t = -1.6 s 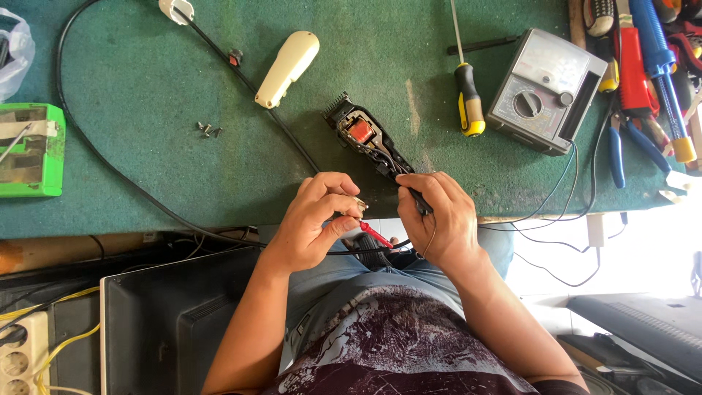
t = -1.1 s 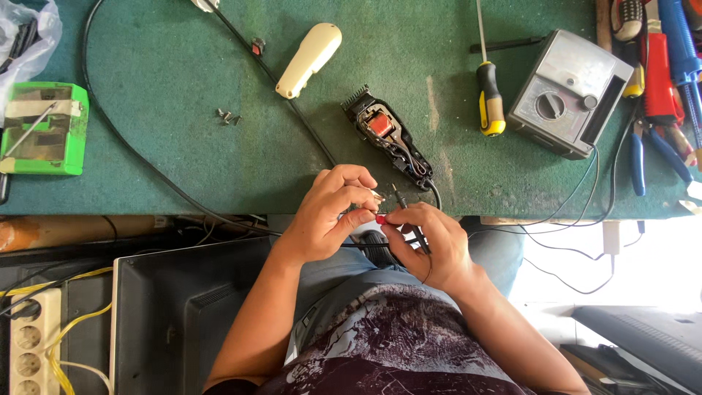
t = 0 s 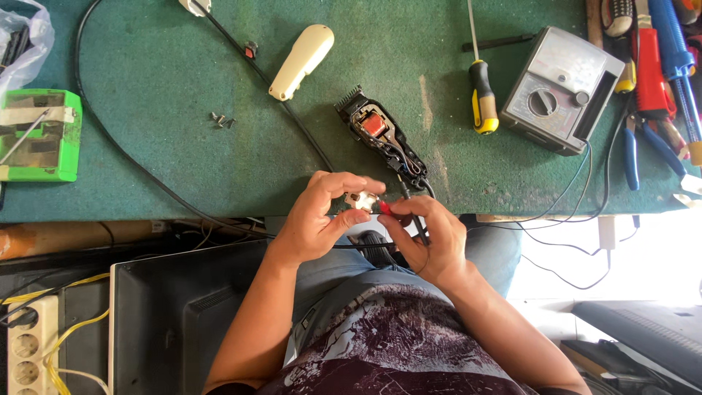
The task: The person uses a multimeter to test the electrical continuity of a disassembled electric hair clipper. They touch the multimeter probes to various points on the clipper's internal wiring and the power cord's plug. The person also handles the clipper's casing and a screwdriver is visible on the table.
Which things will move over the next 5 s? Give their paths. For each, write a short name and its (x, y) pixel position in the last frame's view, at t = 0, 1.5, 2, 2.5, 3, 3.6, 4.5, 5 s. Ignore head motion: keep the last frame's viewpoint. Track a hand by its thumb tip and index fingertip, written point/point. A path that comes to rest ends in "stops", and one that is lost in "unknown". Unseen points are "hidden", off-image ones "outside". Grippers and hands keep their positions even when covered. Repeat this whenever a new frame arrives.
red multimeter probe: (393, 212) (388, 216) (390, 218) (386, 218) (385, 220) (388, 219) (382, 221) (380, 221)
black multimeter probe: (416, 216) (422, 194) (431, 180) (432, 177) (436, 182) (433, 179) (418, 158) (448, 179)
left hand: (373, 216)/(369, 186) (373, 220)/(373, 193) (375, 221)/(372, 195) (374, 220)/(371, 196) stops
right hand: (383, 216)/(395, 206) (409, 181)/(404, 174) (413, 170)/(411, 166) (413, 171)/(409, 167) (413, 171)/(410, 166) (409, 169)/(405, 163) (389, 162)/(411, 136) (424, 165)/(427, 142)

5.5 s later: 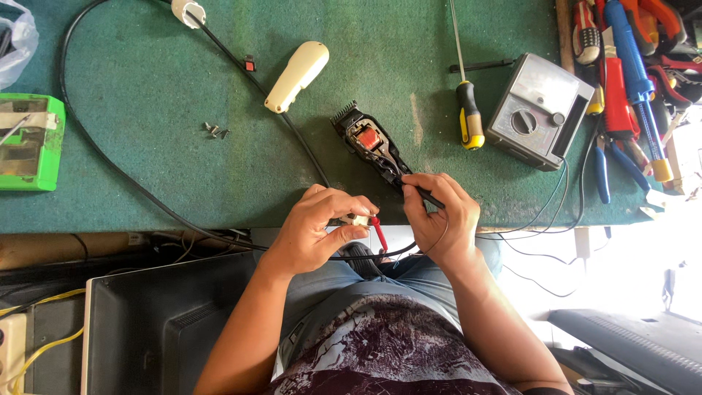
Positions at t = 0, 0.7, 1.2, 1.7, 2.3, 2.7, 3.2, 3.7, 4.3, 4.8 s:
white power plug insert on black cord: (358, 219) (359, 220) (364, 215) (319, 165) (315, 161) stops
red multimeter probe: (380, 234) (384, 236) (384, 228) (420, 276) hidden hidden hidden hidden hidden hidden
black multimeter probe: (428, 196) (427, 196) (414, 243) (448, 283) hidden hidden hidden hidden hidden hidden
left hand: (370, 231)/(370, 213) (374, 234)/(373, 216) (375, 229)/(374, 205) (330, 174)/(339, 155) (363, 167)/(391, 133) (375, 185)/(378, 189) (387, 174)/(380, 187) (382, 173)/(379, 190) (389, 175)/(383, 189) (381, 176)/(378, 185)
right hand: (407, 183)/(404, 181) (410, 184)/(404, 181) (382, 240)/(389, 224) (423, 282)/(423, 273) (441, 272)/(432, 254) (396, 203)/(426, 162) (391, 190)/(410, 170) (391, 187)/(412, 168) (395, 193)/(413, 165) (402, 186)/(405, 176)

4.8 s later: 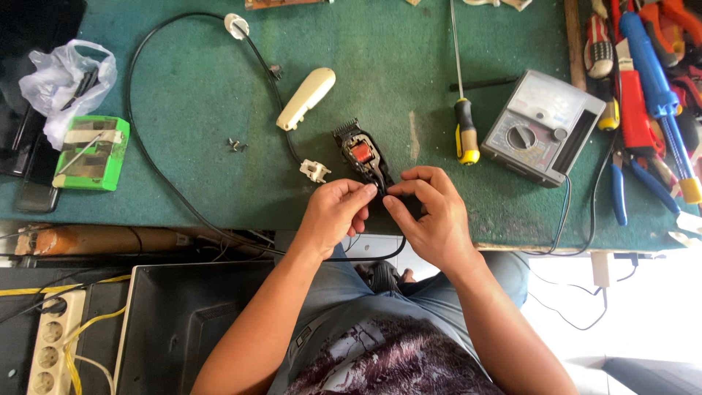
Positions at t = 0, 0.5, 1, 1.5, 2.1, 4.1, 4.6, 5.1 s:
blue spool of solder wire: hidden hidden hidden hidden hidden outside (492, 142) (399, 213)
left hand: (373, 188)/(372, 198) (369, 195)/(370, 201) (368, 197)/(370, 198) (369, 196)/(371, 199) (368, 199)/(370, 199) (360, 198)/(355, 198) (416, 211)/(427, 151) (388, 204)/(410, 182)
right hand: (388, 198)/(391, 188) (386, 187)/(390, 189) (386, 189)/(392, 189) (385, 187)/(394, 181) (384, 214)/(397, 186) outside (516, 162)/(514, 159) (452, 208)/(454, 189)

